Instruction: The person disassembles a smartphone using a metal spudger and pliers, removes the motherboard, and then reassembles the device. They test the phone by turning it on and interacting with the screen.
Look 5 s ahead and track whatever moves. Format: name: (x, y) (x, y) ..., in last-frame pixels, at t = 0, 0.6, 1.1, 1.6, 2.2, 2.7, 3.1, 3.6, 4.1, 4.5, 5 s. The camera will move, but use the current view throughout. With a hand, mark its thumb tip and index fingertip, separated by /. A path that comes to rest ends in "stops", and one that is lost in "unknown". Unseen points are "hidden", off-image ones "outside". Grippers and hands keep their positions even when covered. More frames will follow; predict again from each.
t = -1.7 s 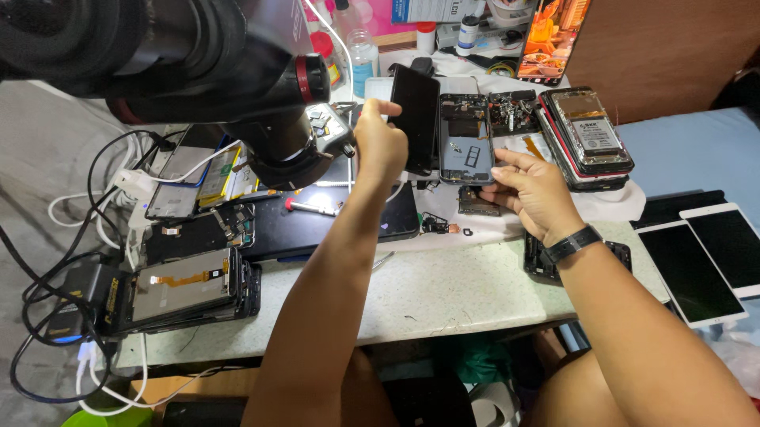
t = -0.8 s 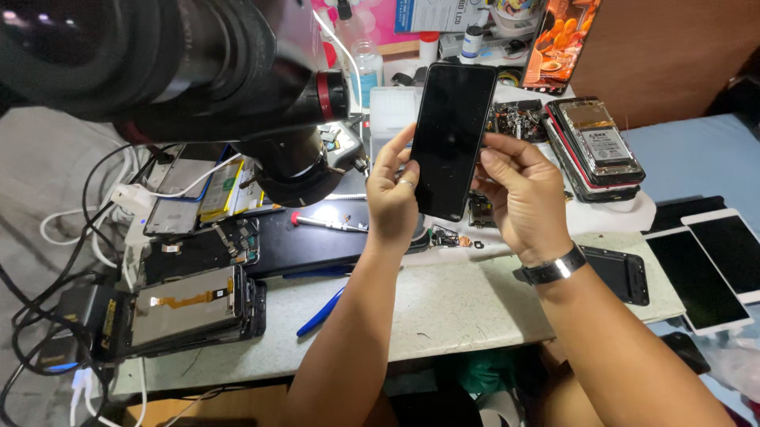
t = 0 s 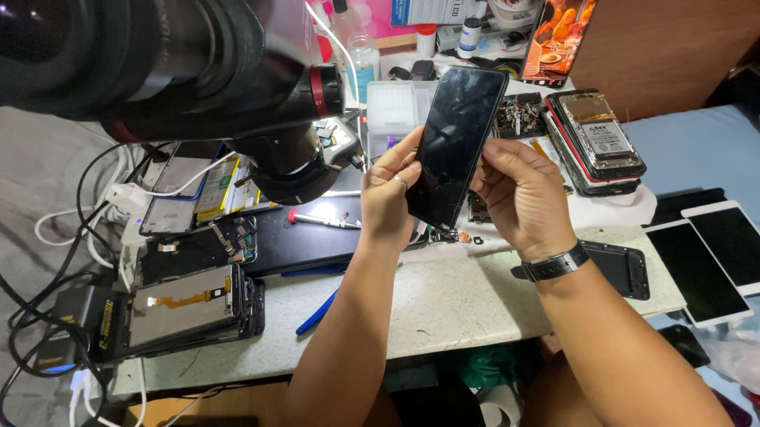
black smartphone: (456, 146) (459, 146) (458, 136) (454, 140) (446, 138) (444, 137) (443, 137) (450, 144) (450, 146) (471, 144) (451, 136)
left hand: (421, 169)/(425, 128) (425, 169)/(425, 128) (425, 168)/(418, 128) (419, 168)/(411, 133) (408, 164)/(404, 135) (406, 162)/(403, 133) (405, 163)/(403, 133) (426, 166)/(414, 131) (424, 167)/(416, 131) (435, 165)/(427, 136) (415, 159)/(410, 132)
right hand: (494, 146)/(484, 145) (499, 148)/(488, 144) (504, 155)/(489, 136) (492, 160)/(484, 138) (455, 169)/(478, 131) (461, 168)/(476, 135) (461, 169)/(475, 134) (493, 147)/(490, 140) (492, 146)/(486, 142) (490, 133)/(496, 141) (473, 153)/(483, 139)

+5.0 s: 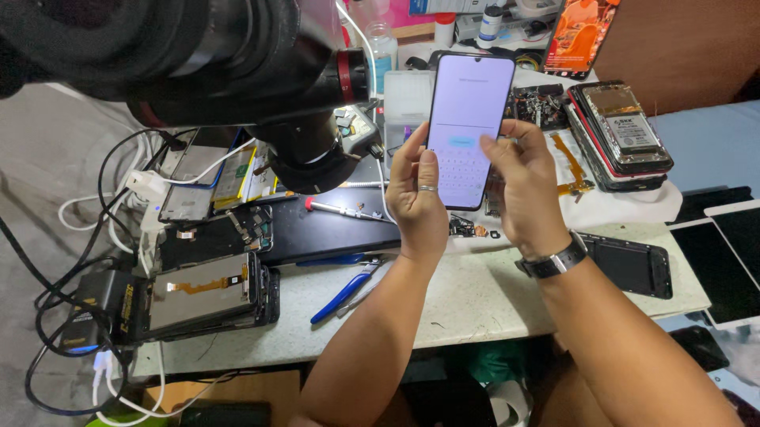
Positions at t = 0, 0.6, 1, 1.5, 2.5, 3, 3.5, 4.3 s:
black smartphone: (467, 130) (451, 126) (452, 127) (452, 127) (453, 128) (452, 128) (454, 124) (469, 134)
left hand: (430, 154)/(425, 126) (416, 152)/(410, 126) (417, 152)/(412, 126) (413, 153)/(413, 128) (420, 153)/(414, 127) (421, 152)/(413, 126) (483, 171)/(417, 119) (473, 176)/(449, 127)
right hand: (488, 148)/(499, 134) (465, 202)/(479, 111) (467, 202)/(479, 115) (468, 201)/(478, 116) (471, 200)/(480, 116) (472, 199)/(480, 116) (485, 198)/(480, 114) (497, 137)/(494, 136)

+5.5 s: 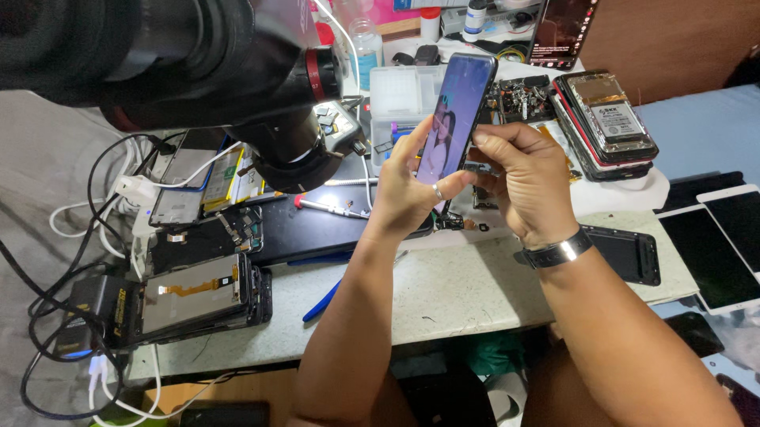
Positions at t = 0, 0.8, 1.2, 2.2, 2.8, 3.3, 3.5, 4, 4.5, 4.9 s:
black smartphone: (456, 128) (457, 129) (457, 128) (451, 125) (441, 122) stops
left hand: (469, 180)/(438, 118) (471, 180)/(441, 118) (471, 181)/(440, 117) (421, 153)/(416, 114) (404, 152)/(401, 118) (403, 152)/(400, 118) (402, 152)/(399, 118) (402, 151)/(399, 120) (410, 152)/(404, 114) (407, 148)/(405, 116)
right hand: (486, 136)/(484, 134) (488, 139)/(484, 133) (489, 139)/(485, 135) (485, 140)/(481, 118) (450, 180)/(468, 111) (468, 187)/(469, 110) (471, 188)/(467, 111) (472, 188)/(468, 111) (477, 141)/(467, 112) (545, 115)/(522, 110)

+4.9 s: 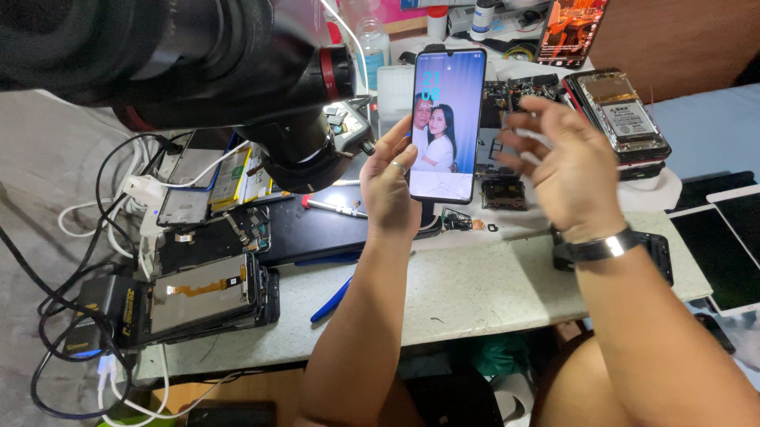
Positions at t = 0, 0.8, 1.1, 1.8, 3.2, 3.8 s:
black smartphone: (446, 125) (459, 133) (469, 133) (476, 130) (445, 116) (426, 115)
left hand: (415, 148)/(412, 116) (445, 152)/(430, 117) (481, 179)/(450, 115) (481, 188)/(453, 112) (462, 164)/(402, 110) (456, 147)/(413, 111)
right hand: (555, 115)/(531, 110) (498, 144)/(494, 134) (506, 143)/(501, 137) (511, 140)/(504, 139) (529, 148)/(525, 136) (516, 155)/(514, 132)

